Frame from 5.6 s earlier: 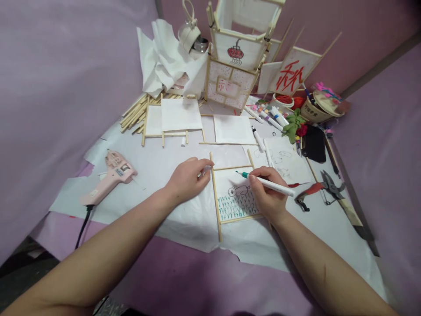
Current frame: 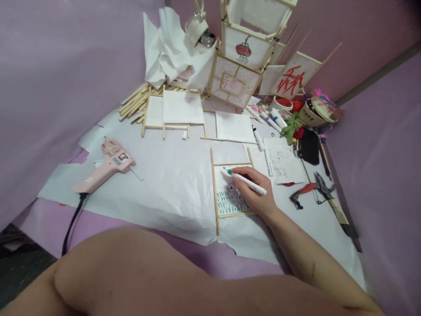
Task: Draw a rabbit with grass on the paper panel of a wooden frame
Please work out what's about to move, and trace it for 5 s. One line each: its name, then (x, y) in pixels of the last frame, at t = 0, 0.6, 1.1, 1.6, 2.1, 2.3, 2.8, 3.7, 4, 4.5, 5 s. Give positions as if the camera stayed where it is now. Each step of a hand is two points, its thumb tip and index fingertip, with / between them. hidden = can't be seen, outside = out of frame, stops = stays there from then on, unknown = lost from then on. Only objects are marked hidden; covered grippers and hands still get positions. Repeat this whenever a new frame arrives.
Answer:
white marker with green tip: (247, 182) (246, 182) (243, 180) (244, 180) (244, 181) (244, 181) (244, 180) (258, 166) (289, 142) hidden hidden

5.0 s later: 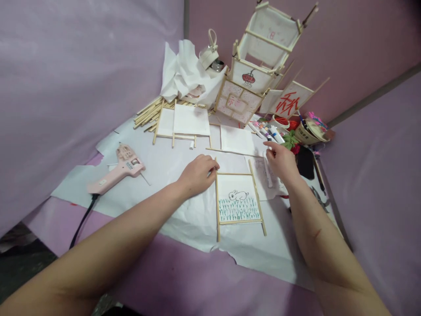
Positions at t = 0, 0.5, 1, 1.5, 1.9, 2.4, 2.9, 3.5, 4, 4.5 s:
slim white pencil: (268, 173) (268, 172) (268, 171) (258, 186) (255, 190) (253, 188) (291, 177) (253, 189) (250, 188) (250, 188)
left hand: (212, 170)/(218, 171) (213, 170)/(218, 171) (213, 171)/(219, 171) (219, 174)/(220, 173) stops
right hand: (269, 151)/(263, 143) (267, 160)/(270, 154) (273, 167)/(272, 156) (245, 182)/(241, 182) (241, 188)/(238, 187) (239, 185)/(236, 186) (278, 171)/(276, 172) (237, 185)/(234, 188) stops

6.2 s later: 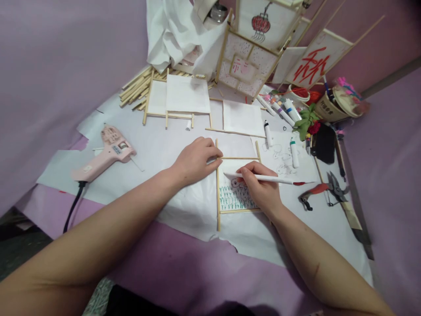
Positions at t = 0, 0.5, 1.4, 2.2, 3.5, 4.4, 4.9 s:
right hand: (242, 169)/(239, 177) (243, 168)/(239, 173) (247, 169)/(241, 176) (247, 174)/(243, 185) (238, 169)/(234, 171) (237, 168)/(235, 168) (234, 169)/(231, 168)

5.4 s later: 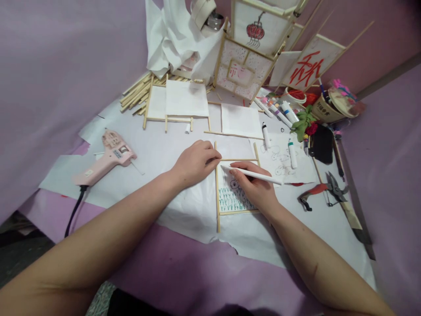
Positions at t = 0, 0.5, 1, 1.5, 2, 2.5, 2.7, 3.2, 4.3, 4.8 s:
right hand: (233, 170)/(230, 168) (235, 169)/(232, 168) (240, 170)/(237, 175) (240, 171)/(236, 175) (239, 172)/(235, 176) (238, 171)/(234, 176) (241, 169)/(237, 172) (238, 172)/(234, 177) (239, 172)/(234, 177) (241, 169)/(237, 173)

